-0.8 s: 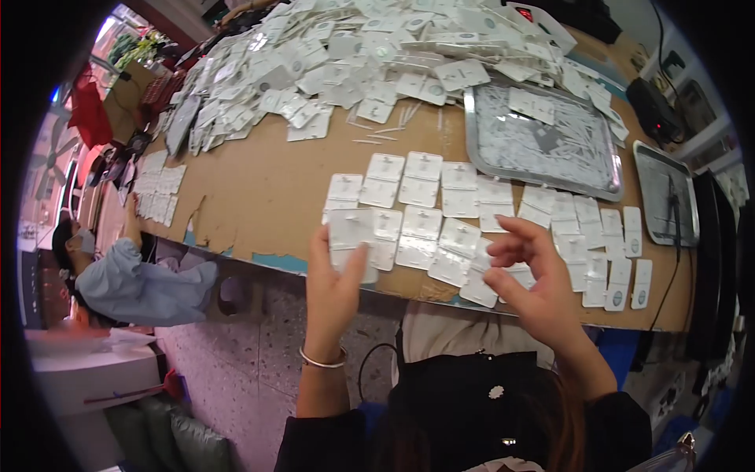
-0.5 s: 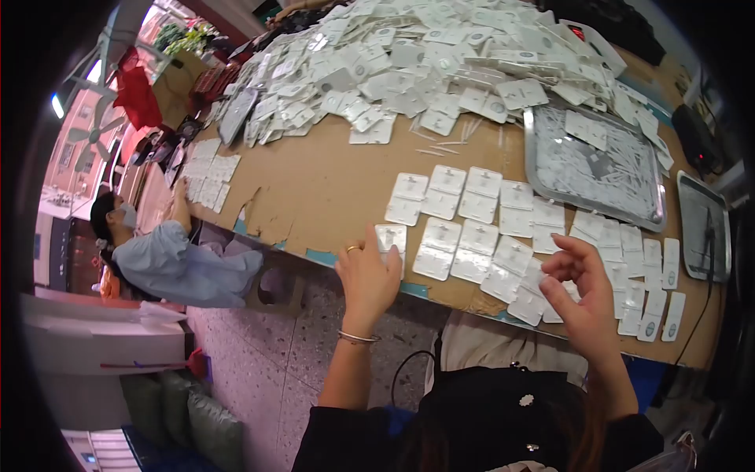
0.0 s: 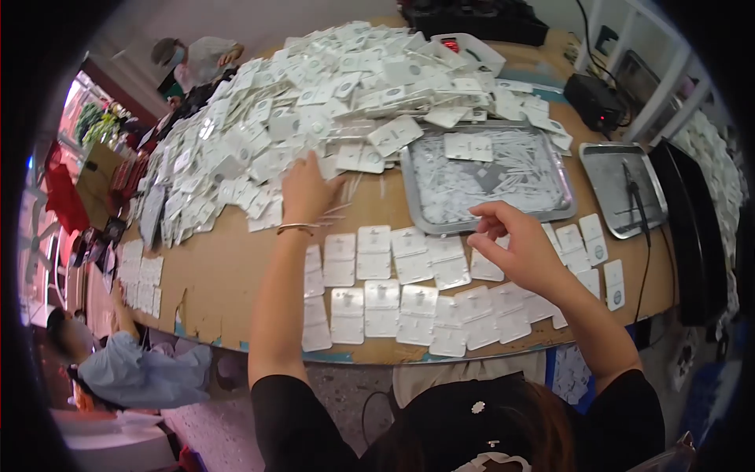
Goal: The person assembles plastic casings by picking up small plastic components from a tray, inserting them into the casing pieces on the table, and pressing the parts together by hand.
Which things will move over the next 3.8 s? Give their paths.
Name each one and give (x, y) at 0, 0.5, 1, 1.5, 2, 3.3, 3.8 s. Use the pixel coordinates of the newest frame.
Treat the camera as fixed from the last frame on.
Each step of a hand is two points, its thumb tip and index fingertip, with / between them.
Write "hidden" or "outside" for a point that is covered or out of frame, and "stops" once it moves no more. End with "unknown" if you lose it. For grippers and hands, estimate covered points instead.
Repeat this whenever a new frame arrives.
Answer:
white plastic casing with round gray label: hidden (306, 150) (382, 228) (443, 266) (448, 273) (409, 273) (429, 292)
small white plastic pin: hidden hidden (450, 194) (442, 282) hidden hidden hidden
left hand: (340, 177)/(312, 157) (317, 155)/(306, 161) (388, 245)/(379, 212) (462, 293)/(448, 255) (448, 291)/(440, 264) (396, 270)/(397, 262) (420, 281)/(408, 260)
right hand: (475, 243)/(476, 217) (446, 155)/(442, 149) (466, 209)/(454, 193) (480, 295)/(468, 281) (477, 285)/(476, 257) (499, 193)/(505, 189) (496, 190)/(497, 185)

